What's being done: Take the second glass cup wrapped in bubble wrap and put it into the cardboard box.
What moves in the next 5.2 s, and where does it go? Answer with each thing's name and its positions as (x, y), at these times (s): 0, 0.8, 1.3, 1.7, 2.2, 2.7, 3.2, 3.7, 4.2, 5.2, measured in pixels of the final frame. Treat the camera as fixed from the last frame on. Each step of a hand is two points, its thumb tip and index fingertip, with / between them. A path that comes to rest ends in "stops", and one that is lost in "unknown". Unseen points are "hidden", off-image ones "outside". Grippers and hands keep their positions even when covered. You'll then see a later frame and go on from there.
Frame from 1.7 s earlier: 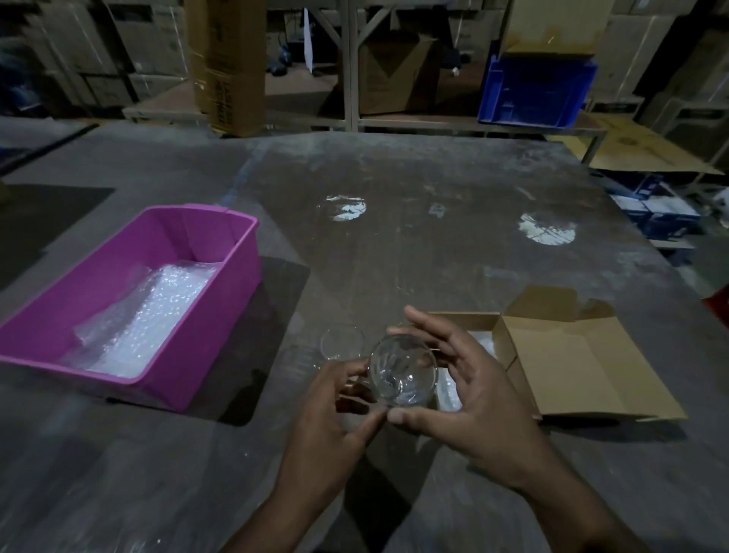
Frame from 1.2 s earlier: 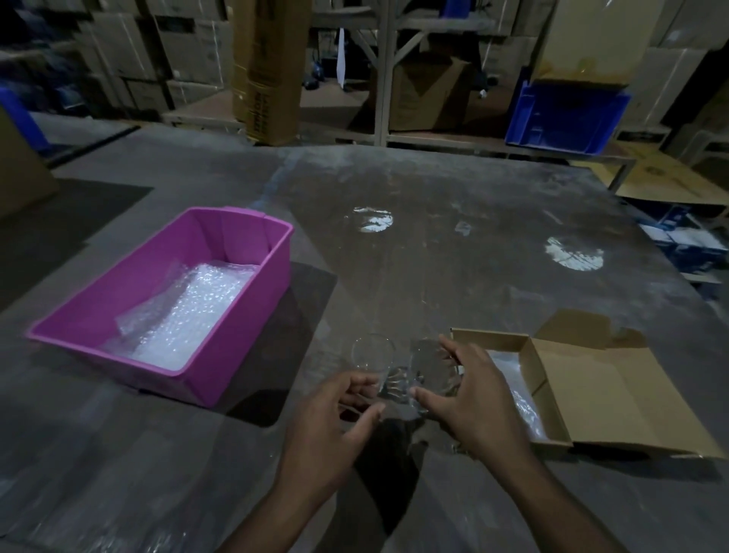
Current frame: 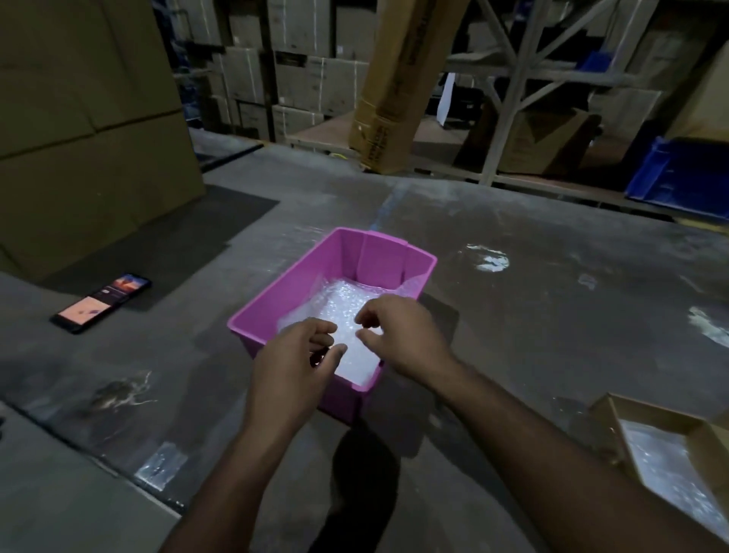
small bubble wrap sheet: (339, 314) (354, 316) (343, 328) (397, 302) (512, 377) (607, 433) (671, 481) (671, 488) (623, 487) (604, 470)
left hand: (342, 345)/(336, 327) (314, 329)/(320, 302) (323, 312)/(308, 280) (379, 291)/(309, 238) (484, 327)/(489, 324) (542, 379)/(562, 380) (659, 452)/(621, 439) (675, 445)/(617, 443) (589, 428)/(590, 421) (592, 423)/(576, 418)
right hand: (357, 330)/(357, 318) (350, 362)/(346, 338) (345, 305)/(339, 309) (443, 271)/(429, 274) (593, 341)/(570, 337) (718, 409)/(671, 398) outside outside (678, 451)/(669, 434) (652, 458)/(675, 458)

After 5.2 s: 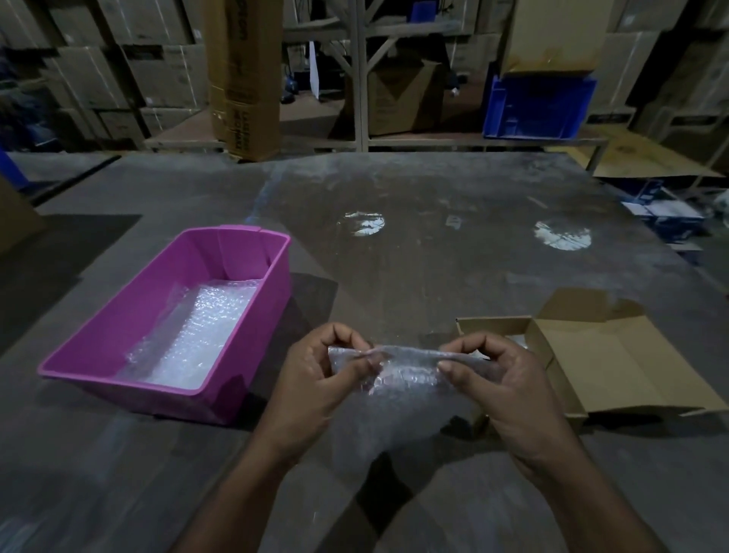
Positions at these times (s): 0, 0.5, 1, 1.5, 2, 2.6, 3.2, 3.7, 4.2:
small bubble wrap sheet: (404, 393) (421, 401) (417, 380) (427, 372) (428, 372) (418, 370) (418, 357) (417, 351) (428, 356)
left hand: (381, 357)/(368, 357) (376, 350)/(398, 339) (384, 349)/(381, 318) (384, 336)/(393, 327) (386, 330)/(391, 322) (395, 353)/(374, 328) (391, 347)/(388, 327) (388, 347)/(397, 337) (404, 371)/(405, 350)
right hand: (440, 369)/(446, 364) (465, 362)/(467, 347) (458, 353)/(446, 333) (462, 345)/(462, 308) (465, 340)/(462, 333) (451, 348)/(449, 316) (455, 346)/(449, 319) (450, 355)/(443, 329) (452, 348)/(449, 342)

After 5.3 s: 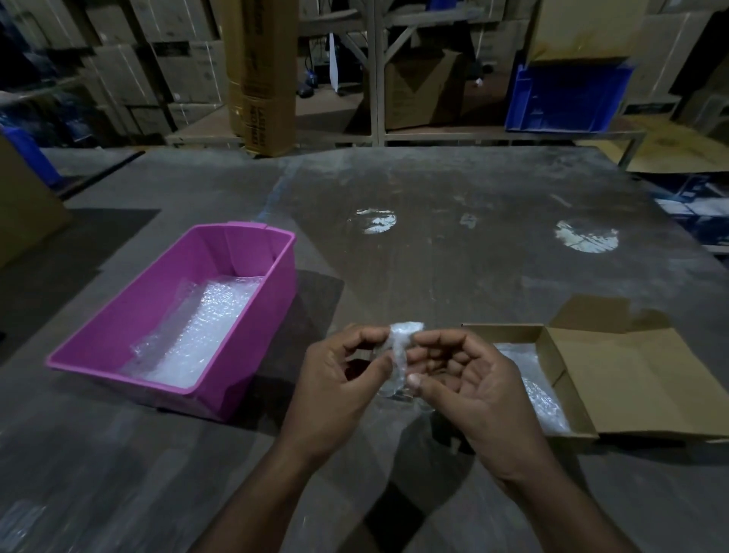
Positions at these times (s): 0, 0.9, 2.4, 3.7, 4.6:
clear glass cup: (429, 391) (429, 391) (424, 372) (431, 380) (431, 380)
small bubble wrap sheet: (402, 348) (433, 366) (432, 383) stops
left hand: (393, 351)/(398, 331) (409, 383)/(408, 370) (428, 421)/(430, 394) (204, 348)/(203, 334) (151, 351)/(132, 317)
right hand: (404, 383)/(417, 344) (451, 360)/(444, 354) (461, 387)/(435, 380) (238, 327)/(224, 323) (198, 325)/(193, 330)

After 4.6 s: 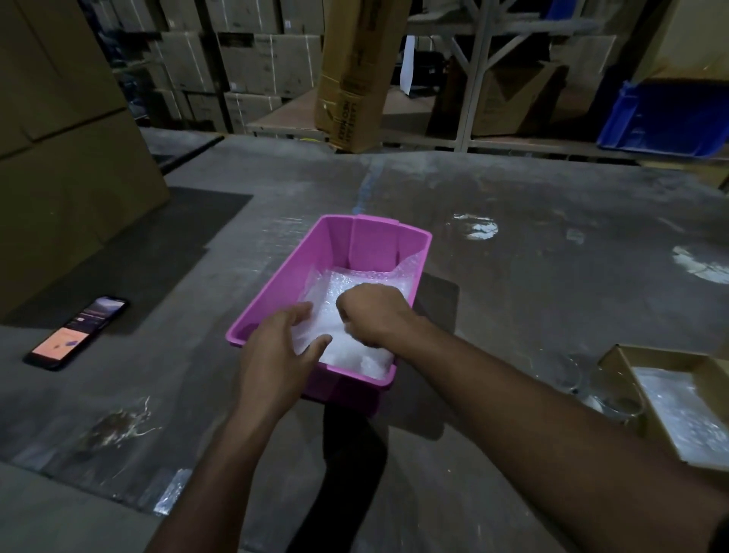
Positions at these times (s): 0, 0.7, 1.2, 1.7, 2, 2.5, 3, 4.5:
long bubble wrap sheet: (347, 325) (455, 259) (654, 325) outside outside outside (720, 410) (702, 394)
left hand: (330, 337)/(308, 301) (415, 265)/(415, 267) (599, 272)/(572, 242) outside outside/(707, 365) (673, 346)/outside (707, 377)/(672, 369) (630, 348)/(623, 296)
right hand: (358, 315)/(356, 320) (531, 236)/(517, 245) outside outside outside outside outside outside

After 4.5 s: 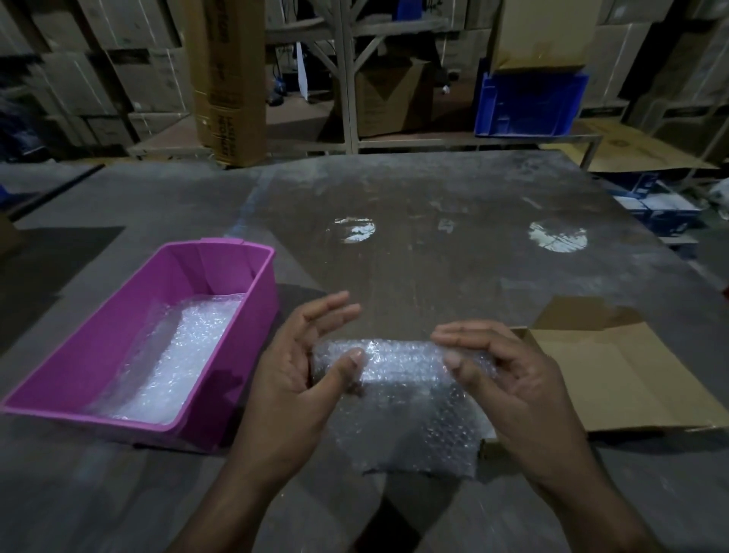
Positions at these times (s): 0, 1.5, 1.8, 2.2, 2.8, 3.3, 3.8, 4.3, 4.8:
long bubble wrap sheet: (404, 393) (393, 397) (392, 380) (400, 367) (400, 382) (404, 360) (403, 356) (409, 353) (423, 359)
left hand: (362, 355)/(352, 304) (375, 358)/(363, 350) (365, 351)/(337, 310) (380, 387)/(372, 343) (363, 358)/(371, 343) (378, 363)/(379, 349) (373, 357)/(378, 341) (377, 355)/(373, 350) (392, 366)/(380, 370)
right hand: (444, 364)/(437, 341) (428, 387)/(429, 339) (415, 392)/(420, 351) (421, 396)/(420, 356) (438, 368)/(428, 351) (435, 362)/(439, 359) (425, 382)/(426, 327) (440, 355)/(440, 347) (423, 361)/(434, 348)

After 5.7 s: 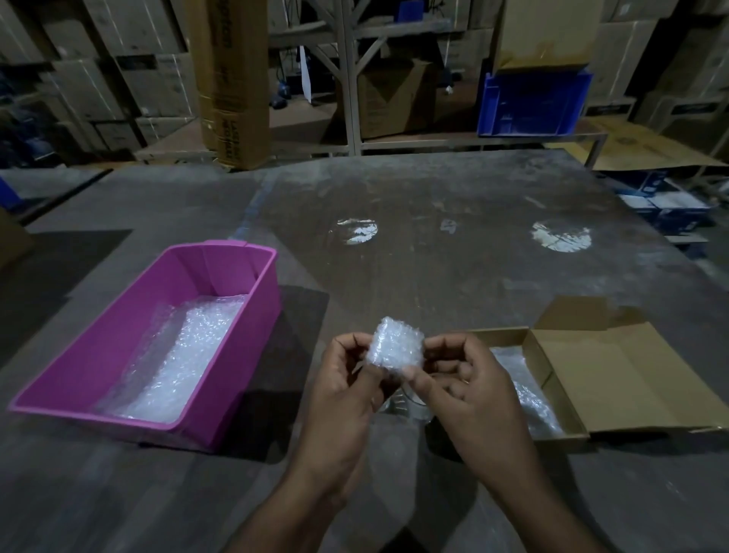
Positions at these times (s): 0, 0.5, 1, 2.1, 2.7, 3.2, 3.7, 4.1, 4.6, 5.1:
clear glass cup: (420, 406) (420, 406) (420, 400) (417, 387) (419, 391) (420, 395) (416, 388) stops
long bubble wrap sheet: (395, 347) (433, 358) (428, 377) hidden (420, 398) (420, 387) stops
bubble wrap sheet: (178, 359) (178, 359) (178, 359) (178, 359) (178, 359) (178, 359) (178, 359) (178, 359) (181, 347) (151, 363)
left hand: (392, 358)/(382, 344) (421, 392)/(405, 368) (434, 437)/(417, 376) (435, 446)/(418, 371) (432, 449)/(412, 371) (421, 436)/(407, 368) (277, 377)/(275, 360) (154, 385)/(146, 366) (146, 379)/(149, 349) (123, 325)/(118, 323)
right hand: (405, 370)/(424, 349) (433, 371)/(444, 337) (430, 377)/(416, 361) (443, 405)/(437, 403) (438, 419)/(406, 390) (457, 381)/(424, 376) (330, 348)/(304, 360) (183, 358)/(175, 356) (196, 363)/(191, 372) (182, 331)/(171, 305)

